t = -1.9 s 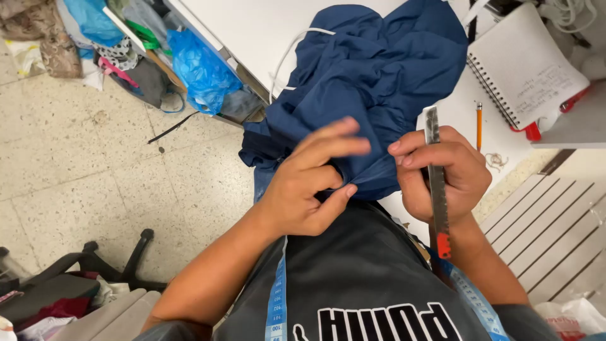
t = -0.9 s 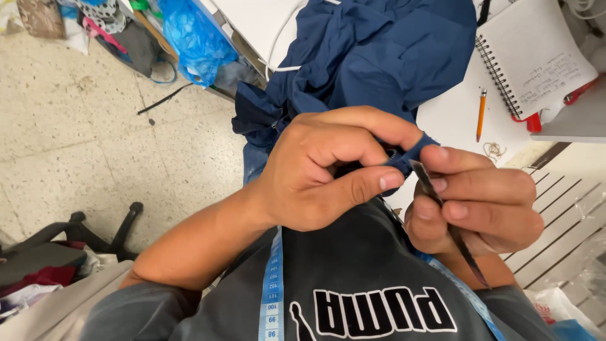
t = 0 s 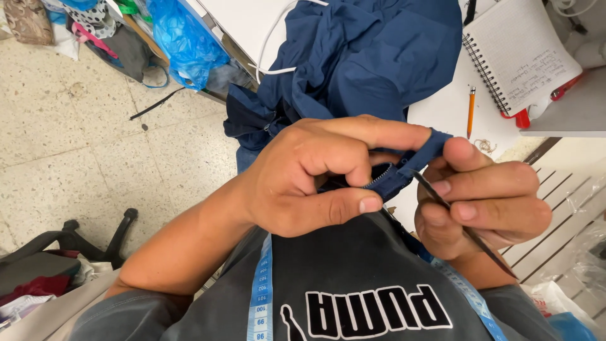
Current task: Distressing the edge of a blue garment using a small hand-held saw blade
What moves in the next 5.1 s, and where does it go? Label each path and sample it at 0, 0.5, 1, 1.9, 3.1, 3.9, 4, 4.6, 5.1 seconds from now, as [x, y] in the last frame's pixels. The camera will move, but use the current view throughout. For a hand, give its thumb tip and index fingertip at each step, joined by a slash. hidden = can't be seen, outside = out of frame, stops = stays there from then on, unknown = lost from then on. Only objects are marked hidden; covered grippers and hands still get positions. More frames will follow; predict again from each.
small saw blade with red end: [464, 225] [443, 219] [466, 222] [477, 215] [474, 151] [430, 168] [441, 161] [452, 231] [430, 218]
left hand: [377, 200]/[345, 200] [374, 200]/[346, 202] [367, 214]/[337, 211] [347, 226]/[320, 225] [335, 201]/[321, 197] [342, 173]/[318, 189] [339, 174]/[320, 190] [377, 160]/[376, 175] [384, 178]/[369, 192]
right hand: [442, 211]/[465, 214] [409, 203]/[432, 202] [437, 212]/[459, 209] [434, 203]/[454, 200] [424, 181]/[452, 123] [377, 170]/[412, 180] [384, 161]/[423, 173] [446, 238]/[425, 225] [407, 196]/[428, 203]

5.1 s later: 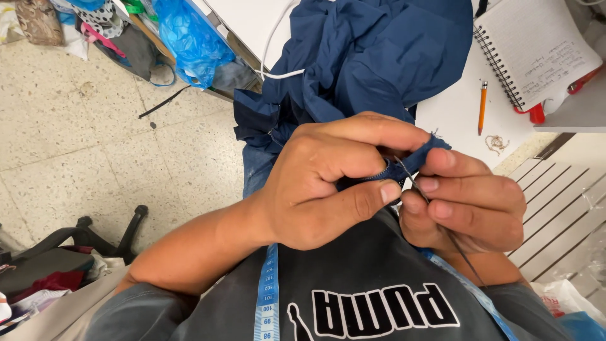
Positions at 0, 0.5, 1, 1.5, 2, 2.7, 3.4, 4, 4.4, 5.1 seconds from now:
blue garment with white drawstring: [363, 68] [359, 69] [360, 71] [361, 70] [364, 74] [366, 77] [373, 68] [367, 81] [369, 76] [354, 76]
small saw blade with red end: [440, 222] [462, 225] [457, 233] [468, 239] [452, 240] [456, 246] [476, 163] [425, 208] [433, 195] [421, 201]
left hand: [392, 182]/[377, 196] [389, 207]/[353, 210] [380, 215]/[351, 219] [372, 226]/[339, 225] [373, 233]/[343, 230] [367, 259]/[335, 247] [352, 213]/[317, 205] [336, 173]/[321, 179] [339, 186]/[331, 175] [338, 196]/[330, 194]
right hand: [416, 199]/[438, 206] [452, 219]/[472, 216] [430, 216]/[454, 221] [446, 229]/[473, 232] [422, 224]/[443, 229] [423, 231]/[442, 237] [422, 184]/[444, 136] [364, 205]/[405, 211] [375, 179]/[411, 191] [371, 184]/[399, 201]

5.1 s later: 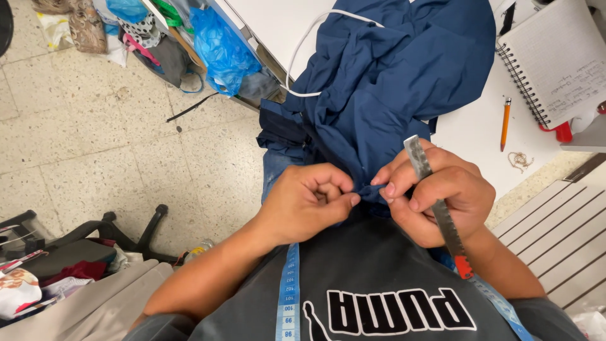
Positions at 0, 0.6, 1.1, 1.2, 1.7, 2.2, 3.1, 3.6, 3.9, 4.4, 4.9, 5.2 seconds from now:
blue garment with white drawstring: [379, 87] [378, 87] [381, 79] [383, 76] [379, 76] [382, 78] [384, 81] [386, 81] [390, 82] [392, 85] [400, 88] [399, 90]
small saw blade with red end: [439, 207] [442, 202] [444, 166] [431, 175] [466, 232] [462, 231] [468, 251] [461, 249] [469, 256] [472, 261] [473, 258] [488, 255]
left hand: [357, 201]/[349, 198] [360, 188]/[346, 192] [365, 215]/[353, 209] [366, 207]/[361, 194] [394, 187]/[384, 196] [403, 198]/[384, 210] [389, 229]/[371, 228] [388, 232]/[374, 232] [390, 240]/[374, 241] [388, 246]/[371, 245] [389, 250]/[371, 247] [383, 254]/[360, 249]
right hand: [391, 189]/[417, 206] [399, 185]/[416, 199] [383, 160]/[410, 158] [379, 157]/[394, 154] [435, 214]/[479, 220] [422, 210]/[456, 220] [422, 239]/[452, 246] [415, 226]/[440, 234] [422, 242]/[451, 247] [423, 239]/[447, 250] [426, 244]/[449, 249] [452, 241]/[466, 249]

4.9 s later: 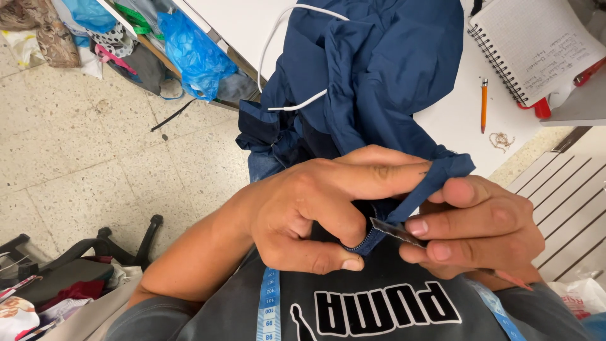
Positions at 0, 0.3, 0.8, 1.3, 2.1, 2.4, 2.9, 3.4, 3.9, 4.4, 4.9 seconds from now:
blue garment with white drawstring: [360, 88] [359, 90] [360, 90] [361, 90] [341, 94] [349, 86] [349, 91] [347, 83] [339, 82] [344, 80] [354, 84]
small saw blade with red end: [450, 254] [463, 250] [441, 254] [470, 191] [441, 214] [437, 202] [450, 158] [456, 258] [421, 213] [448, 235] [444, 238]
left hand: [358, 260]/[344, 255] [353, 264]/[335, 257] [350, 263]/[341, 263] [336, 219]/[321, 212] [343, 221]/[332, 215] [348, 197]/[335, 189] [315, 219]/[310, 223] [348, 168]/[345, 191] [361, 186]/[348, 205] [360, 213]/[336, 219] [362, 225]/[340, 232]
right hand: [403, 242]/[426, 247] [427, 238]/[442, 245] [399, 238]/[423, 252] [401, 202]/[455, 153] [374, 227]/[425, 221] [366, 207]/[409, 201] [386, 160]/[424, 157] [431, 253]/[406, 235] [394, 202]/[420, 205] [420, 223]/[438, 220] [385, 213]/[422, 220]

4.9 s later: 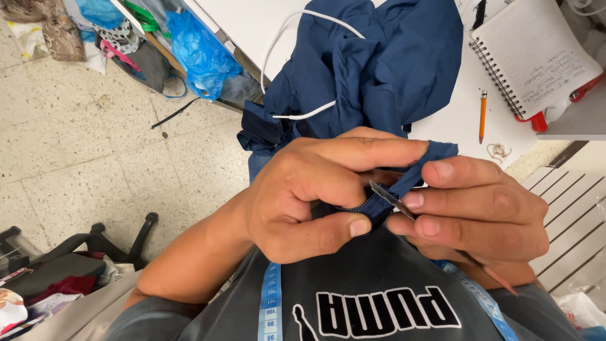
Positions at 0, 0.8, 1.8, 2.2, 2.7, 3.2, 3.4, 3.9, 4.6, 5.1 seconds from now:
blue garment with white drawstring: [362, 83] [366, 86] [366, 88] [375, 89] [348, 98] [353, 101] [352, 93] [360, 82] [357, 88] [353, 92]
small saw blade with red end: [443, 238] [447, 249] [463, 246] [448, 167] [433, 198] [470, 186] [447, 167] [440, 236] [464, 241] [443, 228]
left hand: [364, 219]/[342, 227] [351, 242]/[330, 245] [338, 253]/[322, 249] [314, 164]/[295, 178] [350, 186]/[321, 197] [325, 176]/[310, 199] [323, 187]/[340, 192] [358, 169]/[351, 190] [381, 182]/[369, 200] [379, 194]/[370, 207]
right hand: [386, 212]/[422, 218] [404, 230]/[424, 237] [430, 238]/[448, 244] [377, 156]/[424, 162] [379, 196]/[413, 195] [393, 171]/[432, 180] [383, 157]/[410, 158] [412, 214]/[408, 204] [429, 226]/[449, 214] [405, 208]/[430, 208]

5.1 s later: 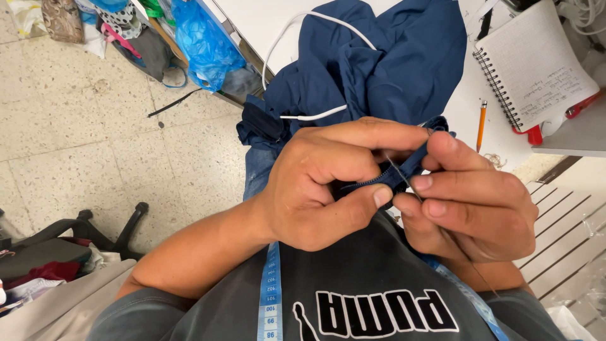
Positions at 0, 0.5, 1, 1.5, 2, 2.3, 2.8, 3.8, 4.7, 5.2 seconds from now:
blue garment with white drawstring: [363, 85] [367, 82] [371, 83] [370, 86] [374, 88] [359, 115] [357, 95] [364, 97] stops
small saw blade with red end: [443, 227] [458, 234] [479, 230] [456, 231] [431, 191] [426, 211] [411, 220] [477, 201] [432, 198] [465, 173]
left hand: [384, 187]/[373, 201] [378, 200]/[348, 209] [364, 214]/[332, 209] [359, 228]/[328, 223] [323, 196]/[310, 196] [337, 247]/[330, 232] [345, 161]/[339, 148] [344, 157]/[343, 137] [351, 157]/[348, 141] [332, 167]/[342, 155]
right hand: [406, 206]/[431, 207] [424, 216]/[445, 215] [450, 217]/[468, 216] [418, 218]/[438, 220] [362, 186]/[398, 184] [411, 200]/[405, 215] [359, 194]/[388, 215] [412, 191]/[456, 195] [377, 175]/[417, 197] [416, 144]/[459, 161]

